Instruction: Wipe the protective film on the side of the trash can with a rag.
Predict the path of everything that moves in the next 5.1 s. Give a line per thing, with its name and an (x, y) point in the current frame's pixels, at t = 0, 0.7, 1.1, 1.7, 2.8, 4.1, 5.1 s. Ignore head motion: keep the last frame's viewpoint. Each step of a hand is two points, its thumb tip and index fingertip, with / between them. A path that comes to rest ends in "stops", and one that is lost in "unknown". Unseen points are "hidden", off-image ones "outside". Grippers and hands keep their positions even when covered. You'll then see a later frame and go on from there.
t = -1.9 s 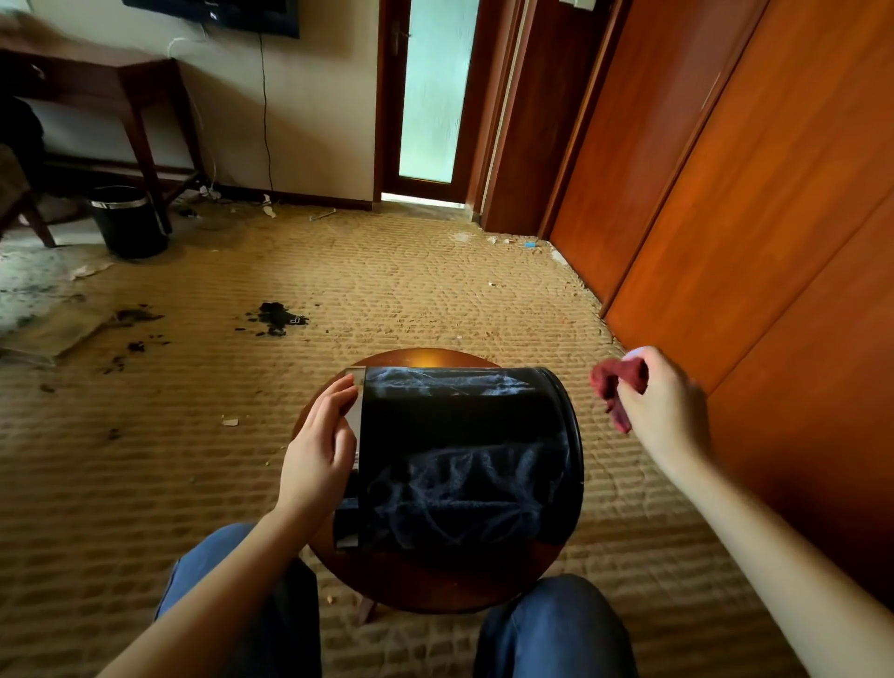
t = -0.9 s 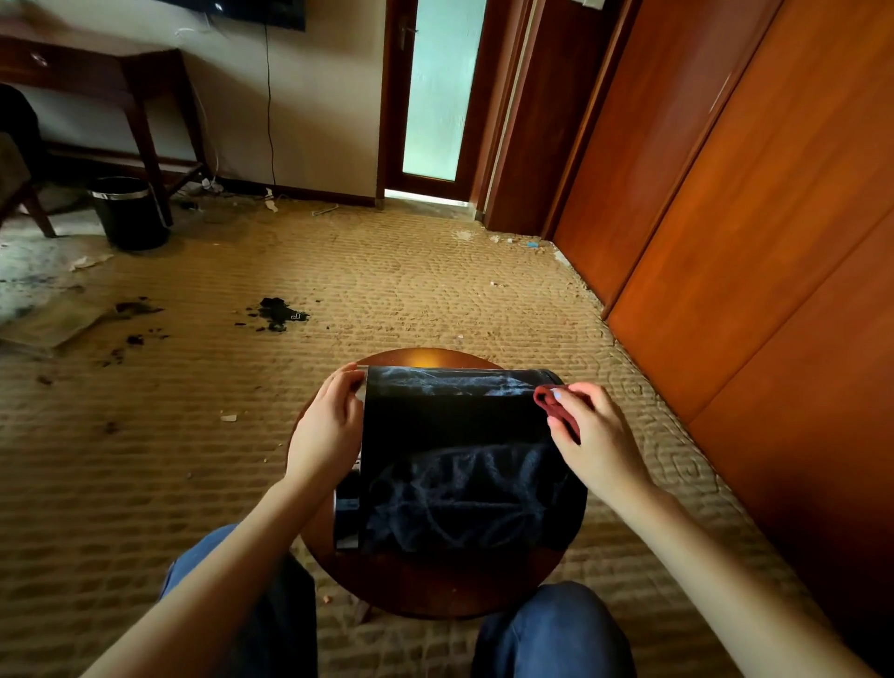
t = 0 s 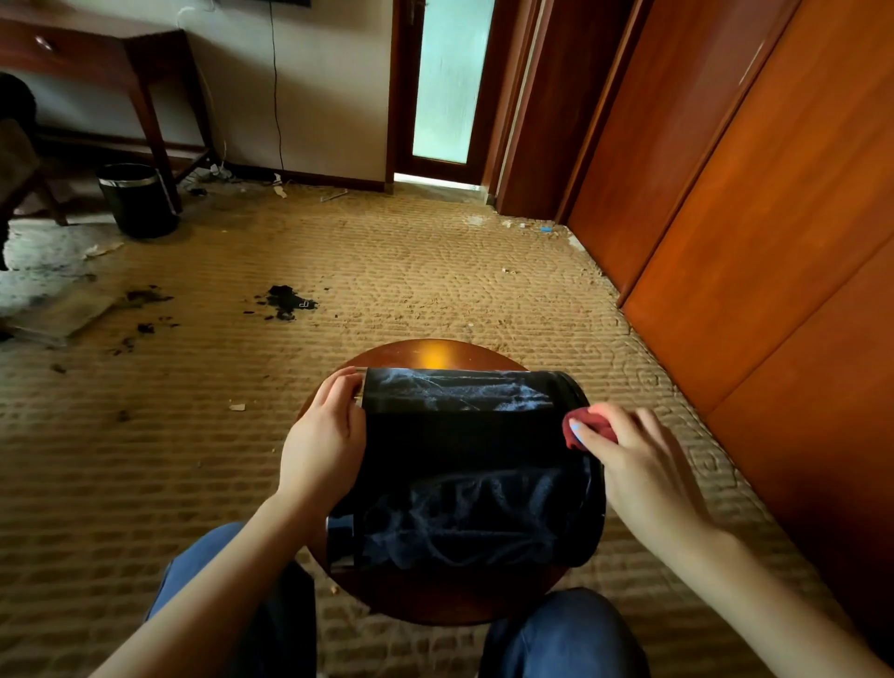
red rag: (585, 426) (557, 384) (566, 417) (551, 396) (560, 401) (469, 436) (393, 427)
right hand: (620, 469)/(585, 432) (579, 396)/(545, 377) (605, 473)/(568, 428) (578, 416)/(549, 389) (590, 426)/(565, 415) (505, 464)/(475, 441) (410, 455)/(392, 451)

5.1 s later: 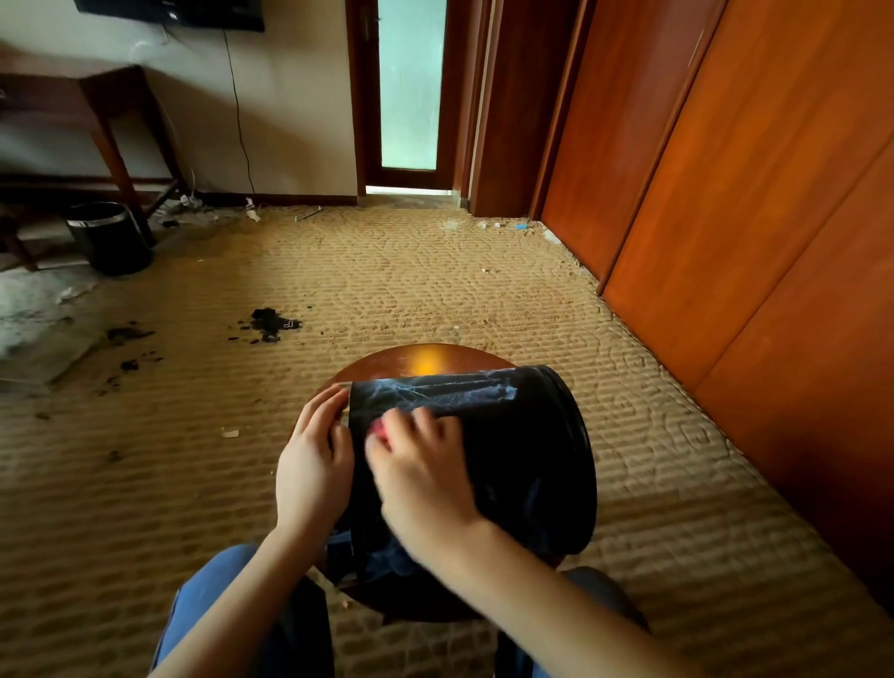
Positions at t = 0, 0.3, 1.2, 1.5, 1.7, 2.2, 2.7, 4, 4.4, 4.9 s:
red rag: (380, 429) (550, 406) (362, 421) (518, 406) (514, 407) (554, 383) (534, 391) (544, 381) (470, 421) (426, 451)
right hand: (398, 453)/(382, 453) (582, 442)/(549, 417) (369, 444)/(366, 448) (547, 438)/(523, 424) (533, 456)/(520, 435) (573, 383)/(542, 370) (556, 396)/(522, 382) (562, 388)/(533, 379) (503, 425)/(466, 427) (453, 462)/(416, 465)

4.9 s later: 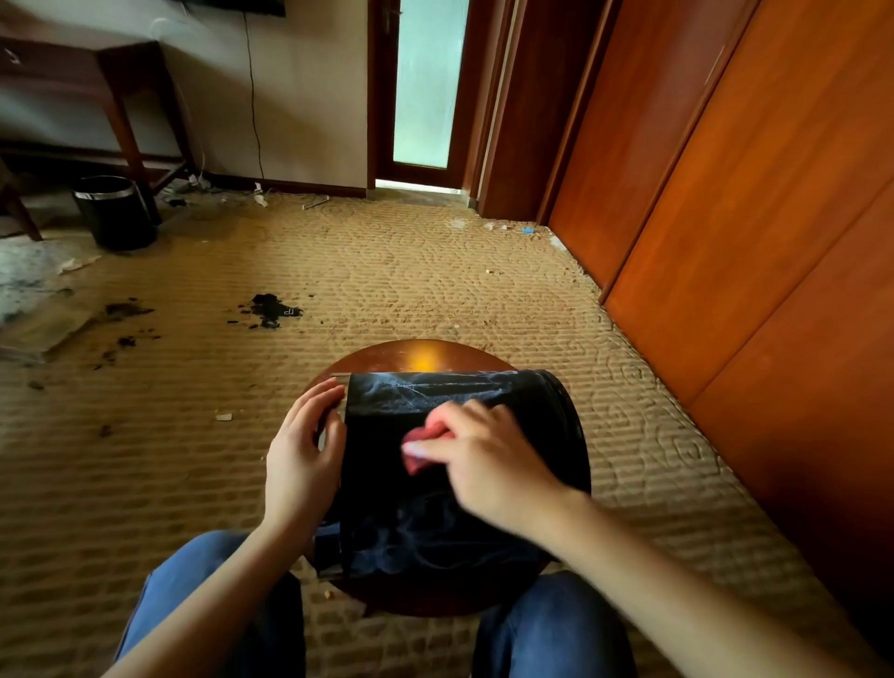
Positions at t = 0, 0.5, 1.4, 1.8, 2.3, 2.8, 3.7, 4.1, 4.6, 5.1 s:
red rag: (420, 445) (384, 460) (541, 388) (421, 439) (360, 456) (378, 444) (544, 389) (367, 447) (405, 417) (512, 393)
left hand: (334, 414)/(343, 389) (330, 417)/(341, 391) (325, 422)/(343, 390) stops
right hand: (446, 457)/(409, 458) (398, 482)/(375, 479) (558, 395)/(523, 385) (447, 447)/(416, 451) (370, 485)/(359, 486) (396, 458)/(385, 459) (565, 407)/(526, 391) (379, 478)/(359, 467) (419, 456)/(405, 437) (532, 424)/(512, 412)

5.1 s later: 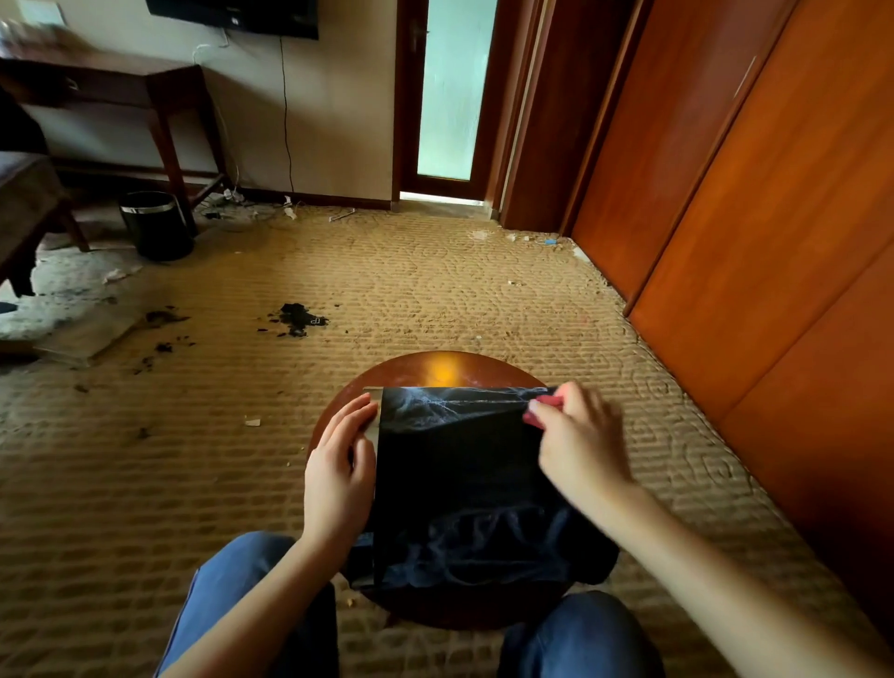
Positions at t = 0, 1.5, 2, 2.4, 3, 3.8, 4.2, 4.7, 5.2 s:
red rag: (542, 408) (394, 464) (412, 462) (610, 461) (541, 427) (539, 416) (502, 424) (399, 432) (430, 430)
left hand: (361, 435)/(379, 405) (358, 430)/(381, 402) (358, 426)/(378, 400) (359, 424)/(378, 398) (358, 451)/(379, 415) (357, 457)/(378, 420) stops
right hand: (563, 439)/(542, 427) (406, 491)/(397, 484) (423, 487)/(418, 477) (632, 493)/(601, 456) (573, 444)/(548, 425) (563, 454)/(551, 431) (532, 479)/(510, 437) (409, 466)/(391, 448) (442, 496)/(438, 461)

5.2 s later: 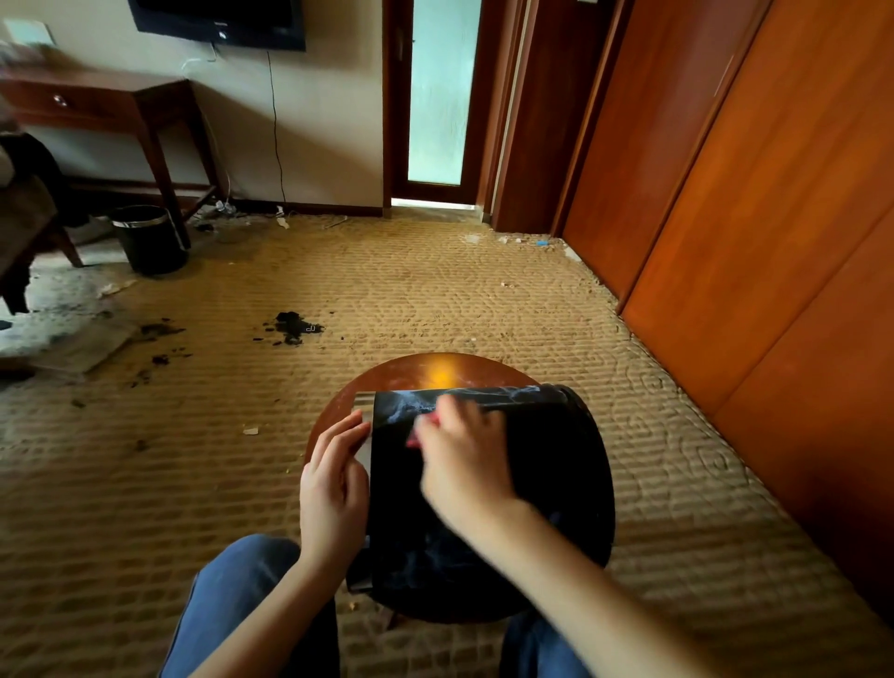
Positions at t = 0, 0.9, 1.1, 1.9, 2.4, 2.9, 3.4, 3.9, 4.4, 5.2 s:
black trash can with silver rim: (482, 486) (477, 483) (474, 481) (466, 467) (476, 461) (478, 458) (478, 455) (476, 454) (476, 455) (472, 462)
red rag: (422, 426) (607, 429) (597, 422) (654, 425) (591, 380) (573, 394) (423, 423) (518, 396) (509, 412) (542, 430)
left hand: (347, 459)/(369, 422) (363, 400)/(361, 419) (352, 397)/(354, 421) (343, 418)/(354, 456) (359, 414)/(367, 454) (359, 408)/(363, 380) (355, 406)/(365, 380) (353, 403)/(365, 376) (352, 405)/(365, 377) (351, 427)/(365, 397)
right hand: (435, 490)/(430, 456) (570, 403)/(573, 410) (565, 401)/(570, 407) (653, 389)/(646, 379) (576, 376)/(584, 377) (576, 401)/(571, 373) (437, 441)/(429, 420) (537, 409)/(529, 397) (525, 421)/(511, 415) (552, 435)/(545, 423)

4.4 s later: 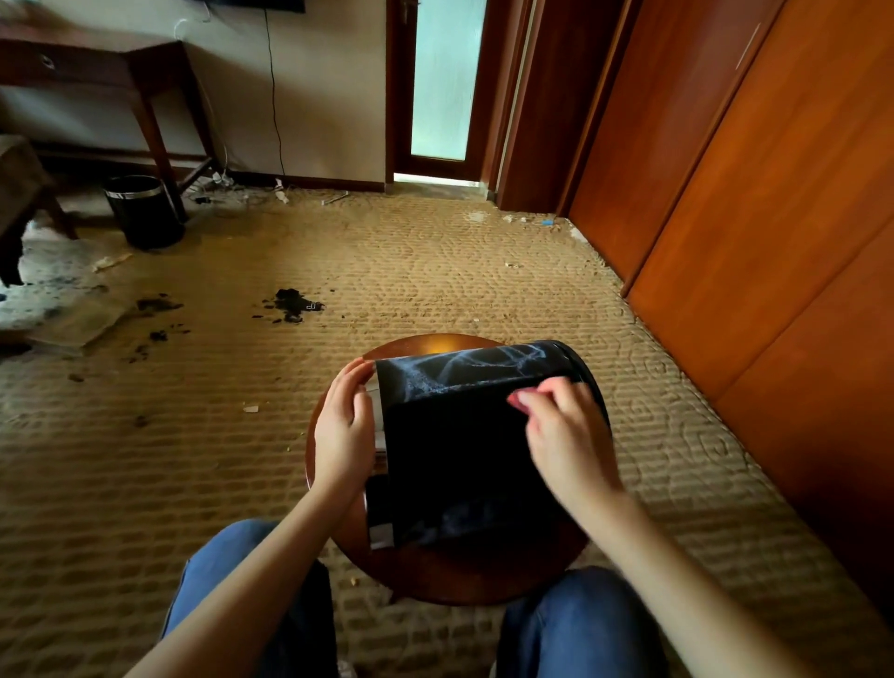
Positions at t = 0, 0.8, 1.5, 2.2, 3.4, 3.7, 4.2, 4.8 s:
black trash can with silver rim: (485, 442) (482, 449) (491, 452) (495, 454) (493, 457) (493, 459) stops
red rag: (521, 398) (555, 417) (491, 439) (412, 453) (394, 450) (576, 424) (498, 428) (522, 426)
left hand: (357, 388)/(370, 359) (357, 412)/(370, 380) (356, 428)/(370, 391) (356, 433)/(371, 394) (358, 435)/(373, 396) (359, 436)/(374, 395) (359, 440)/(373, 397) (359, 448)/(374, 404)
right hand: (538, 408)/(523, 401) (566, 423)/(558, 411) (494, 448)/(488, 431) (431, 471)/(422, 456) (401, 470)/(393, 453) (576, 431)/(570, 410) (515, 443)/(497, 420) (539, 442)/(520, 417)

